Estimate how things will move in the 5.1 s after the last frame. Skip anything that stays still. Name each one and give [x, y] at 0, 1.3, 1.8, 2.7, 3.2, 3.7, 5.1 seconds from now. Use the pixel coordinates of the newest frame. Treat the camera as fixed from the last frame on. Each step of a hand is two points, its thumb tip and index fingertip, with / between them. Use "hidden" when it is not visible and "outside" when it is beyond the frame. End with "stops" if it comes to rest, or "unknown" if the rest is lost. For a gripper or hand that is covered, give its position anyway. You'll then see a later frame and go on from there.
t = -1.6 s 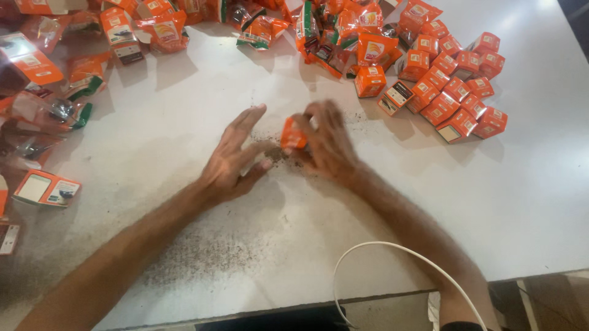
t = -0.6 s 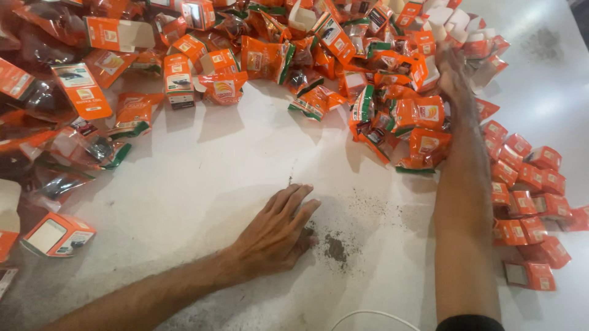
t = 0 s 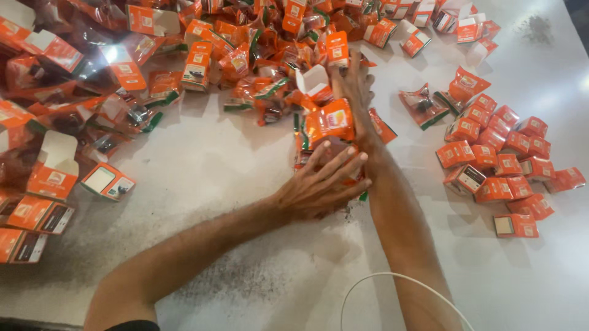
small orange carton: [316, 85] [337, 158] [334, 200] [325, 211] [315, 207] [318, 216] [425, 155]
orange and green plastic packet: [329, 124] [307, 181] [311, 202] [313, 212] hidden hidden hidden
small orange carton: hidden [350, 107] [350, 107] [350, 107] [350, 107] [350, 107] [352, 191]
orange and green plastic packet: [379, 128] [369, 144] stops
small orange carton: [337, 50] [345, 117] stops
clear and orange plastic packet: [324, 154] [243, 154] stops
left hand: [339, 210]/[364, 179] [310, 193]/[314, 162] [297, 208]/[304, 196] [316, 215]/[320, 196] [311, 209]/[319, 196] [312, 213]/[321, 201] [348, 159]/[356, 147]
right hand: [329, 66]/[346, 53] [322, 185]/[340, 151] [322, 218]/[327, 182] [312, 232]/[336, 199] [314, 230]/[319, 202] [312, 230]/[327, 212] [331, 209]/[379, 166]

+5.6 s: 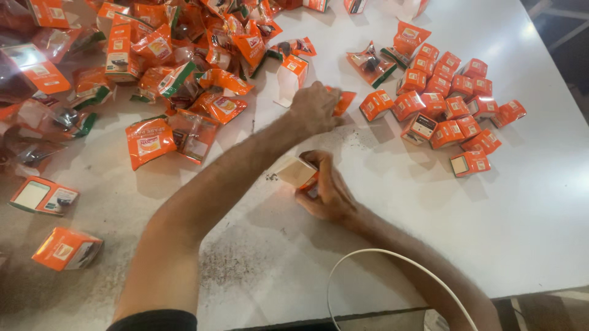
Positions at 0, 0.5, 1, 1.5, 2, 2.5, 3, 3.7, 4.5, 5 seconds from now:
small orange carton: [300, 173] [298, 180] [284, 176] [281, 177] [274, 178] [272, 184] [269, 180] [347, 89] stops
orange and green plastic packet: [338, 101] [271, 166] [280, 170] [275, 175] hidden hidden hidden hidden hidden hidden
small orange carton: [293, 75] [293, 75] [293, 75] [293, 75] [293, 75] [293, 75] [293, 75] [318, 162] [310, 175] [295, 173]
orange and green plastic packet: [219, 106] [219, 106] [219, 106] [219, 106] [219, 106] [219, 106] [219, 106] [219, 106] [290, 179] [290, 175]
left hand: [347, 119]/[332, 95] [263, 170]/[257, 155] [288, 197]/[287, 173] [276, 171]/[264, 149] [266, 167]/[267, 170] [278, 195]/[281, 176] [273, 196]/[276, 179] [306, 158]/[317, 150] [272, 176]/[283, 171] [292, 171]/[288, 166]
right hand: [295, 187]/[306, 152] [283, 197]/[288, 172] [281, 199]/[287, 169] [279, 197]/[286, 167] [280, 194]/[281, 173] [287, 194]/[300, 166] [282, 193]/[286, 177] [303, 168]/[321, 128] [291, 189]/[300, 170] [285, 191]/[290, 159]

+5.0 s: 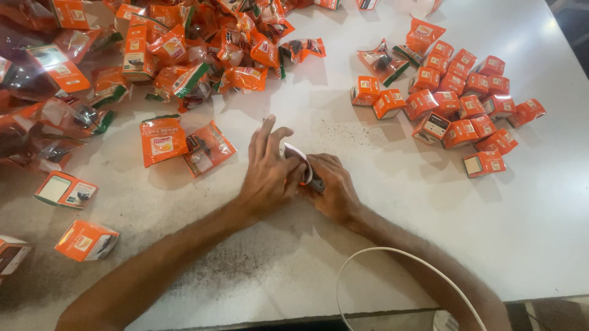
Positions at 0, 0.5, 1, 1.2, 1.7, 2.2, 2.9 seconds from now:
small orange carton: [305, 171] [294, 167] [294, 167] [296, 169] [301, 169] [368, 101] [368, 101]
small orange carton: [136, 51] [136, 51] [136, 51] [136, 51] [136, 51] [140, 45] [298, 165]
left hand: [302, 169]/[298, 165] [293, 161]/[291, 155] [290, 159]/[299, 154] [292, 182]/[298, 163] [297, 192]/[293, 178] [158, 59]/[119, 28] [220, 151]/[214, 119]
right hand: [294, 189]/[300, 158] [298, 186]/[300, 161] [296, 184]/[301, 165] [301, 179]/[317, 158] [298, 186]/[308, 157] [312, 156]/[331, 122] [301, 182]/[310, 144]

